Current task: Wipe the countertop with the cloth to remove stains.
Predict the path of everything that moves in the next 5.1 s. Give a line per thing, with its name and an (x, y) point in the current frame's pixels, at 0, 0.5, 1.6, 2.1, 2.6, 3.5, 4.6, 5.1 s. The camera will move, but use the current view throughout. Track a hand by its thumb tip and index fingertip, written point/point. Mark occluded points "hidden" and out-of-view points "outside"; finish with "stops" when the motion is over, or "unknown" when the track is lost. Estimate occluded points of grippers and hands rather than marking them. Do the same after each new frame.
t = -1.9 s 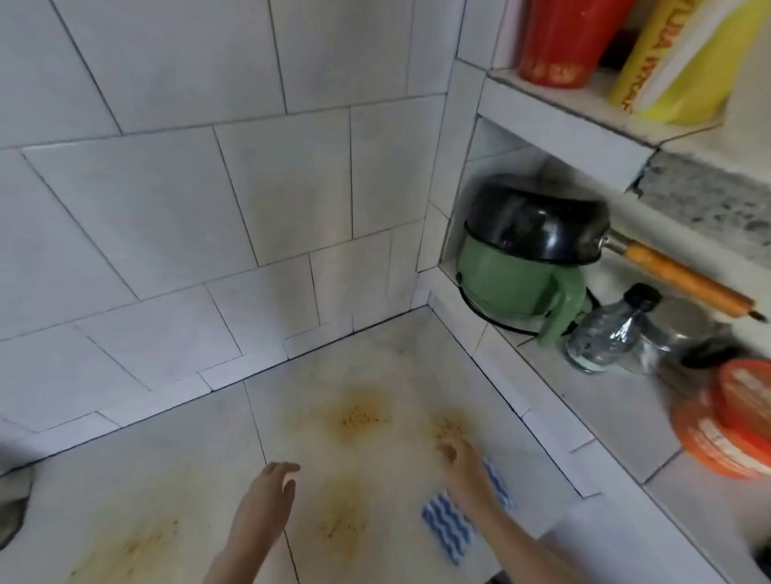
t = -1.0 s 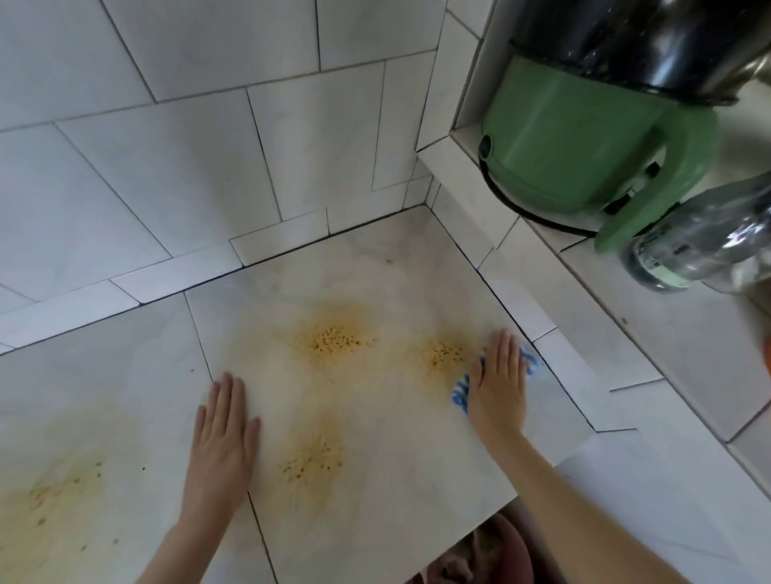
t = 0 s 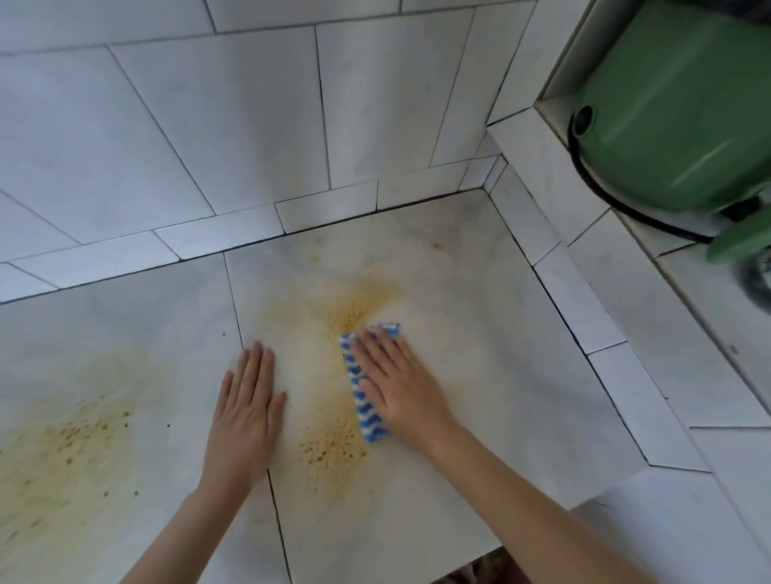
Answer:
blue and white wavy-striped cloth: (378, 380) (478, 313) (321, 265) (452, 251) (354, 319) (457, 421) (315, 538) (279, 467)
left hand: (281, 388)/(267, 351) (279, 393)/(264, 347) (282, 390)/(266, 347) (281, 391)/(264, 346) (272, 402)/(260, 360) (245, 444)/(253, 389) (258, 439)/(248, 391) (191, 453)/(195, 407)
right hand: (365, 368)/(362, 337) (460, 306)/(460, 285) (292, 261)/(300, 228) (437, 238)/(444, 217) (344, 335)/(327, 307) (440, 413)/(451, 382) (290, 560)/(282, 507) (251, 466)/(259, 418)

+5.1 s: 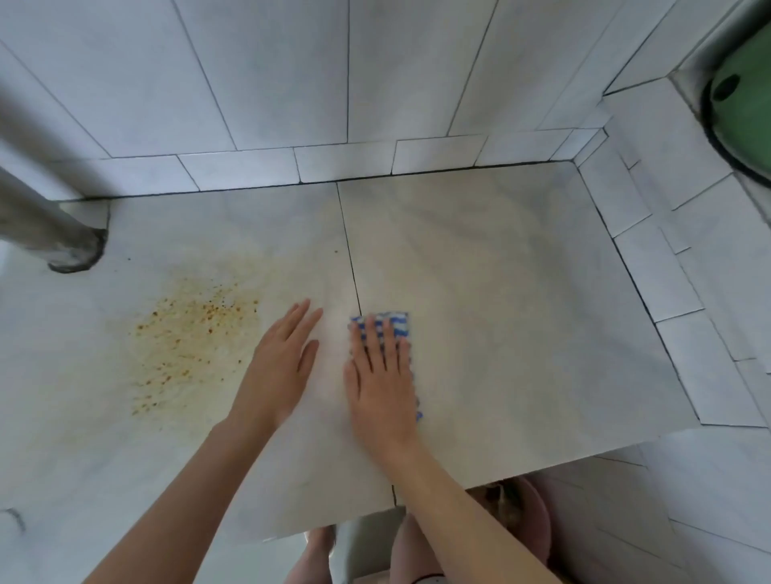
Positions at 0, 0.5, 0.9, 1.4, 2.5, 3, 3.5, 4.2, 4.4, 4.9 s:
blue and white wavy-striped cloth: (387, 361) (405, 284) (208, 346) (270, 269) (167, 278) (179, 267) (269, 271) (295, 409) (139, 511) (162, 342)
left hand: (315, 338)/(318, 303) (236, 340)/(240, 307) (74, 380)/(54, 346) (63, 387)/(42, 354) (55, 391)/(43, 354) (56, 389)/(42, 353) (47, 391)/(33, 353) (20, 517)/(5, 475) outside outside
right hand: (357, 361)/(364, 325) (383, 276)/(393, 245) (173, 356)/(175, 329) (235, 262)/(246, 234) (148, 296)/(141, 276) (160, 273)/(158, 254) (242, 269)/(255, 243) (272, 417)/(283, 377) (100, 534)/(97, 480) (131, 352)/(137, 317)

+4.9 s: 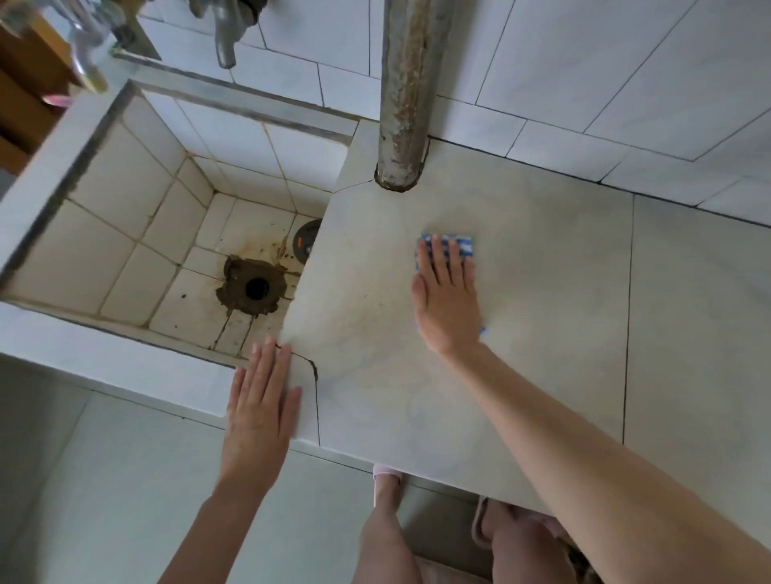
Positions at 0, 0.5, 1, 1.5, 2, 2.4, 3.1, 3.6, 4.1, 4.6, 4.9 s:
blue and white wavy-striped cloth: (451, 281) (389, 237) (330, 317) (470, 365) (297, 404) (434, 410) (531, 450) (471, 444) (467, 437) (482, 411) (488, 355)
left hand: (295, 384)/(283, 343) (294, 383)/(283, 342) (291, 382)/(276, 343) (251, 398)/(229, 359) (235, 402)/(202, 363) (273, 401)/(238, 367) (335, 418)/(318, 371) (442, 456)/(451, 431) (461, 490)/(465, 484) (470, 421)/(484, 418) (474, 323)/(486, 321)
right hand: (422, 278)/(426, 249) (373, 240)/(362, 216) (307, 329)/(288, 301) (453, 367)/(453, 330) (267, 424)/(250, 382) (418, 409)/(412, 369) (515, 443)/(517, 400) (513, 474)/(496, 441) (491, 495)/(482, 474) (511, 427)/(504, 419) (520, 327)/(511, 313)

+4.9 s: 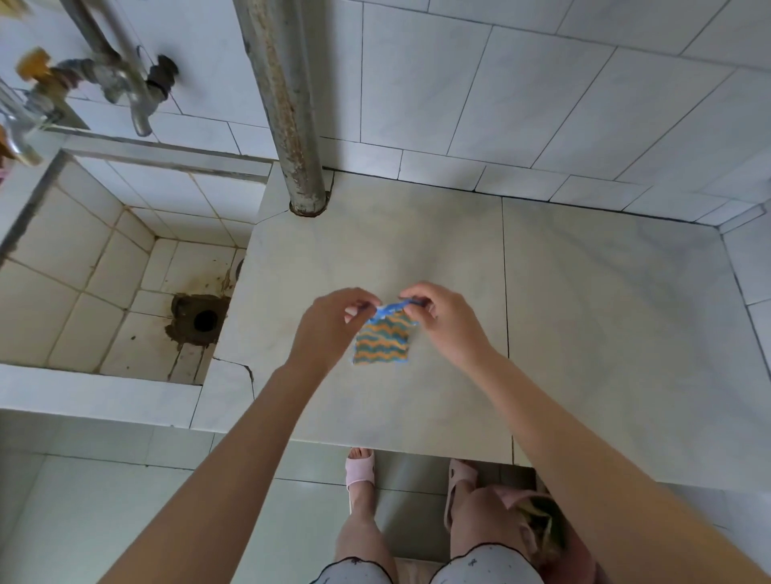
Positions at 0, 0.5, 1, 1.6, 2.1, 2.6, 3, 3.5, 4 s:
blue and white wavy-striped cloth: (384, 334) (378, 306) (382, 273) (382, 287) (347, 330) (325, 332) (265, 354) (285, 238) (244, 304)
left hand: (369, 309)/(378, 307) (358, 288)/(367, 288) (360, 251)/(369, 246) (368, 299)/(375, 297) (258, 341)/(246, 312) (194, 381)/(149, 368) (192, 381)/(144, 370) (153, 374)/(104, 372) (153, 375)/(105, 373)
right hand: (408, 309)/(400, 299) (401, 295)/(393, 292) (400, 232)/(390, 224) (415, 300)/(396, 298) (327, 341)/(329, 312) (307, 340)/(292, 320) (244, 362)/(234, 335) (267, 238)/(263, 216) (223, 312)/(213, 292)

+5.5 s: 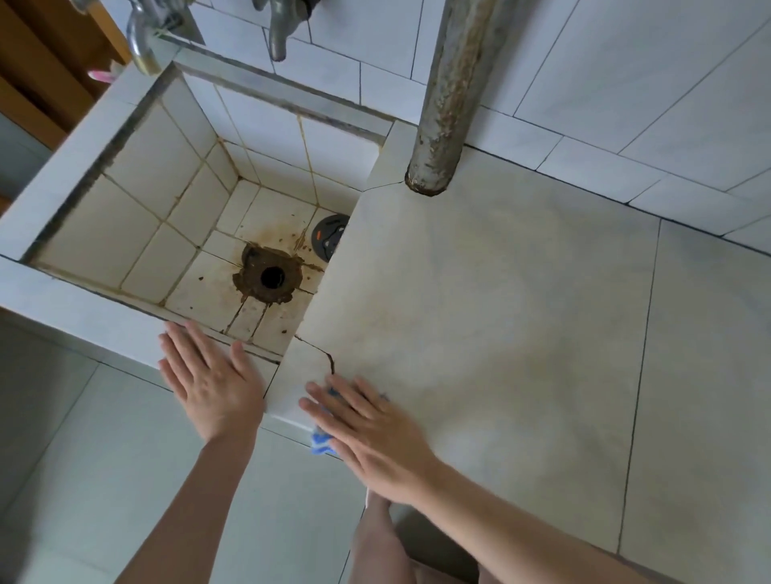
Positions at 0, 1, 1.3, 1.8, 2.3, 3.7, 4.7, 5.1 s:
blue and white wavy-striped cloth: (345, 421) (374, 389) (505, 373) (490, 431) (441, 445) (456, 318) (392, 305) (405, 298)
left hand: (231, 342)/(181, 326) (234, 342)/(182, 326) (247, 346)/(195, 330) (342, 391)/(326, 346) (344, 394)/(329, 348) (341, 384)/(329, 341) (346, 354)/(324, 315) (370, 315)/(348, 277)
right hand: (330, 436)/(306, 400) (363, 397)/(359, 356) (496, 377)/(507, 349) (482, 437)/(483, 403) (428, 457)/(433, 417) (445, 323)/(450, 294) (382, 304)/(378, 275) (408, 303)/(396, 276)

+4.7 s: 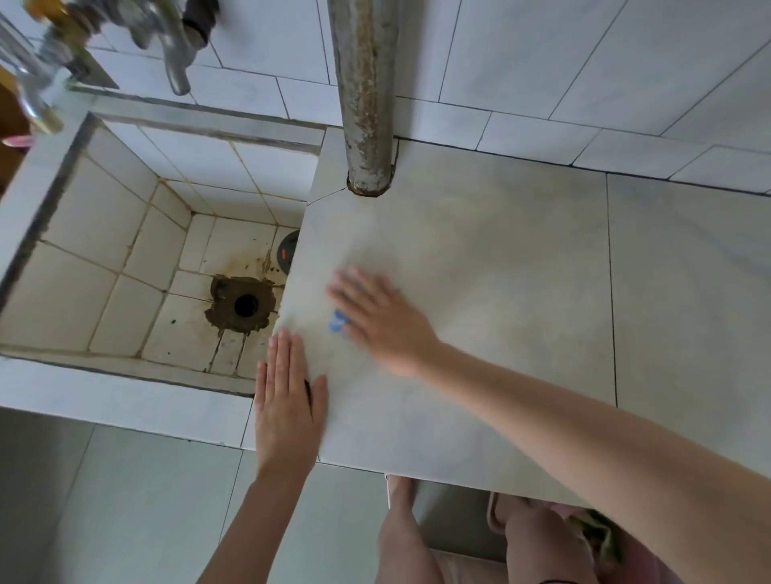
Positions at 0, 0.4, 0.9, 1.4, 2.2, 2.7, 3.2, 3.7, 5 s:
blue and white wavy-striped cloth: (358, 313) (367, 304) (316, 186) (321, 167) (411, 186) (452, 168) (573, 187) (502, 190) (423, 160)
left hand: (319, 372)/(290, 337) (336, 328)/(308, 294) (336, 327)/(309, 286) (336, 326)/(309, 287) (362, 292)/(337, 257) stops
right hand: (346, 314)/(338, 286) (370, 309)/(355, 283) (305, 195)/(320, 164) (294, 180)/(316, 145) (402, 196)/(401, 166) (447, 174)/(446, 147) (553, 181)/(555, 172) (481, 197)/(477, 175) (411, 171)/(406, 145)

